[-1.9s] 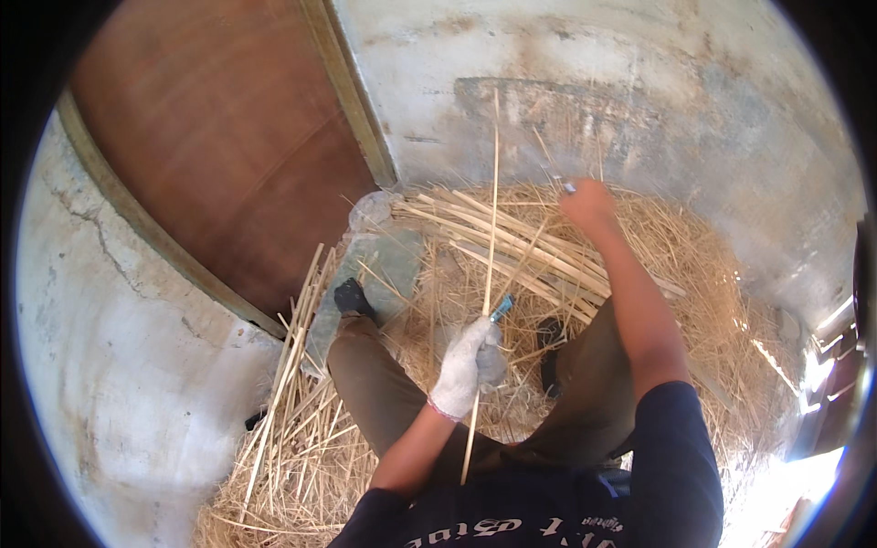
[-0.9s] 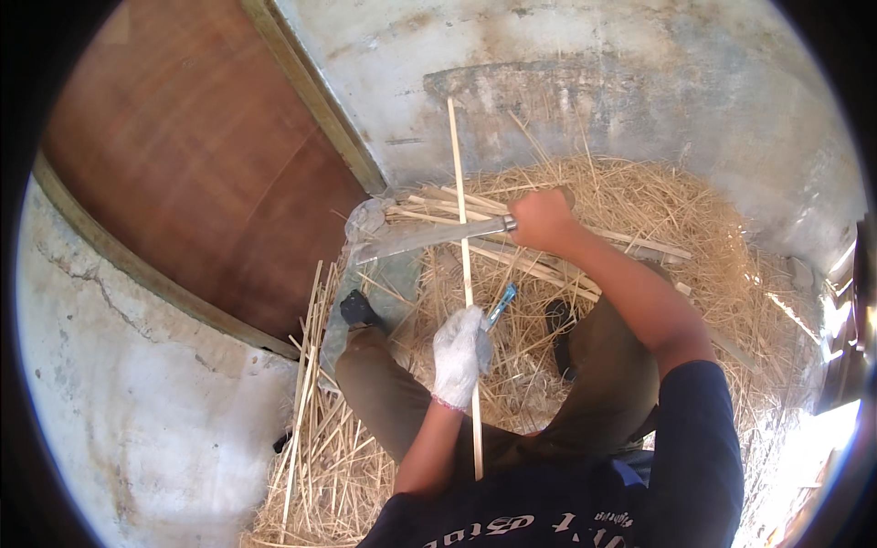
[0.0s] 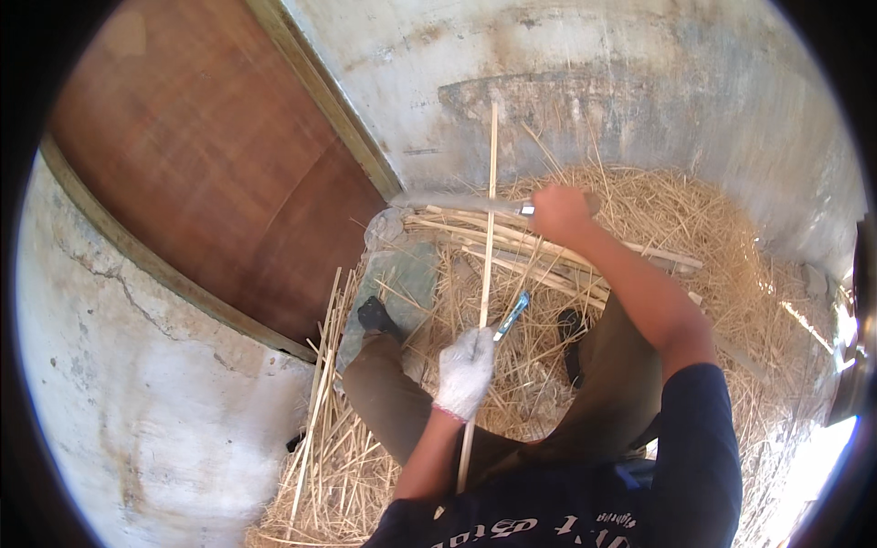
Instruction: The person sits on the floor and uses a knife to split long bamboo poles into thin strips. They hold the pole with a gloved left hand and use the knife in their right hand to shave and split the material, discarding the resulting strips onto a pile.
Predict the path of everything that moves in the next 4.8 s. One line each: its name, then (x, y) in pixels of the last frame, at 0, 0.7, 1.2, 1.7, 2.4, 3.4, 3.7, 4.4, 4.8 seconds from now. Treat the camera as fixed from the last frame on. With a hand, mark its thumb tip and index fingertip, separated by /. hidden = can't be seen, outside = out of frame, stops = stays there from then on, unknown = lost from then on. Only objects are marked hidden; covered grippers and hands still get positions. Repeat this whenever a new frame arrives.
long thin bamboo strip: (486, 290) (471, 298) (457, 312) (457, 276) (440, 266) (463, 268) (424, 246) (433, 267) (444, 265)
long-bladed knife with wooden handle: (491, 205) (508, 171) (501, 196) (552, 158) (439, 328) (522, 189) (423, 317) (443, 257) (461, 237)
left hand: (487, 332)/(484, 341) (451, 431)/(447, 439) (455, 465)/(452, 473) (462, 417)/(465, 405) (455, 400)/(465, 407) (459, 405)/(461, 407) (435, 373)/(435, 373) (448, 375)/(452, 382) (457, 381)/(462, 389)
right hand: (541, 217)/(544, 215) (561, 209)/(564, 207) (563, 209)/(569, 203) (556, 194)/(558, 195) (505, 291)/(508, 279) (528, 210)/(534, 207) (500, 290)/(501, 276) (509, 263)/(519, 252) (532, 240)/(539, 239)

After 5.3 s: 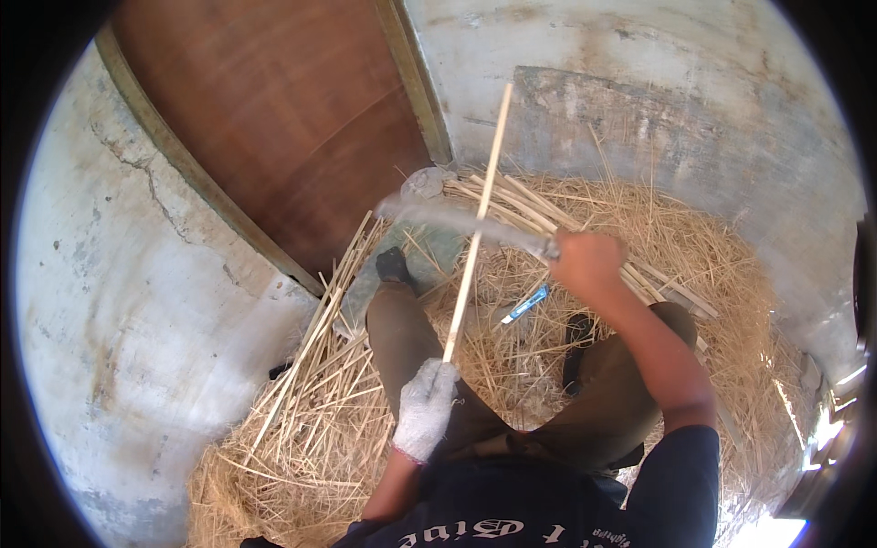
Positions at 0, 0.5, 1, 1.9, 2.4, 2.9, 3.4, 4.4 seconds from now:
long thin bamboo strip: (471, 258) (475, 283) (436, 286) (462, 268) (443, 276) (457, 273) (478, 274) (439, 242)
long-bladed knife with wooden handle: (493, 229) (495, 250) (604, 156) (454, 331) (457, 301) (511, 205) (526, 181) (565, 160)
left hand: (450, 370)/(454, 379) (436, 416)/(439, 424) (426, 422)/(438, 427) (444, 380)/(450, 389) (428, 392)/(433, 397) (427, 405)/(434, 412) (434, 413)/(438, 417) (425, 383)/(435, 382)
right hand: (561, 250)/(565, 245) (566, 253)/(568, 245) (616, 212)/(618, 220) (527, 307)/(530, 299) (529, 292)/(534, 285) (553, 264)/(556, 257) (568, 239)/(572, 235) (579, 229)/(581, 234)

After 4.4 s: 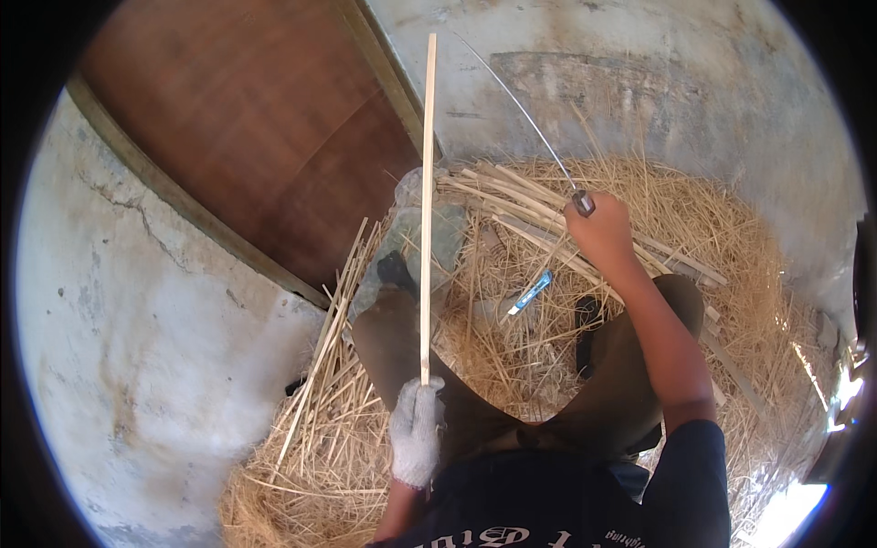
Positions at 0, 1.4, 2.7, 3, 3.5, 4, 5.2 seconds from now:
long thin bamboo strip: (426, 244) (436, 289) (455, 304) (457, 299) (454, 301) (460, 296) (474, 280)
long-bladed knife with wooden handle: (544, 142) (446, 327) (447, 336) (450, 322) (446, 333) (459, 281) (481, 237)
left hand: (429, 387)/(440, 385) (449, 365)/(452, 372) (464, 372)/(470, 382) (465, 369)/(470, 382) (466, 371)/(472, 385) (461, 380)/(466, 394) (460, 384)/(462, 397)
right hand: (567, 211)/(572, 216) (510, 313)/(513, 304) (511, 325)/(514, 314) (508, 316)/(510, 307) (517, 307)/(521, 298) (518, 279)/(525, 276) (538, 255)/(543, 249)

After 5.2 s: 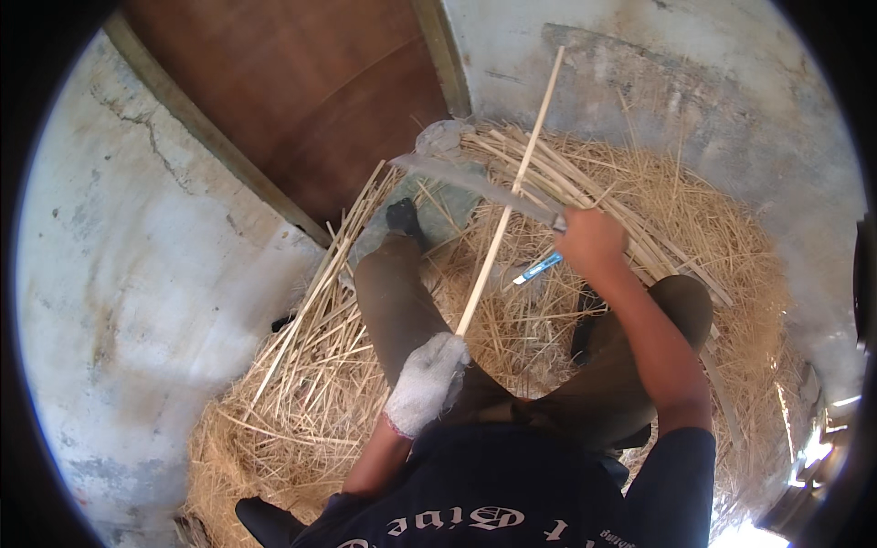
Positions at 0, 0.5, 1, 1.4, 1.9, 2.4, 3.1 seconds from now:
long thin bamboo strip: (497, 238) (447, 275) (444, 167) (515, 124) (516, 101) (517, 78) (509, 86)
long-bladed knife with wooden handle: (507, 197) (483, 216) (514, 175) (539, 211) (531, 219) (529, 221) (557, 212)
left hand: (463, 346)/(462, 360) (363, 394)/(393, 375) (349, 89)/(376, 84) outside outside outside outside
right hand: (562, 227)/(568, 223) (543, 247)/(550, 246) (536, 244)/(547, 256) (518, 283)/(523, 303) (519, 274)/(522, 292) (514, 278)/(516, 297) (528, 271)/(531, 293)

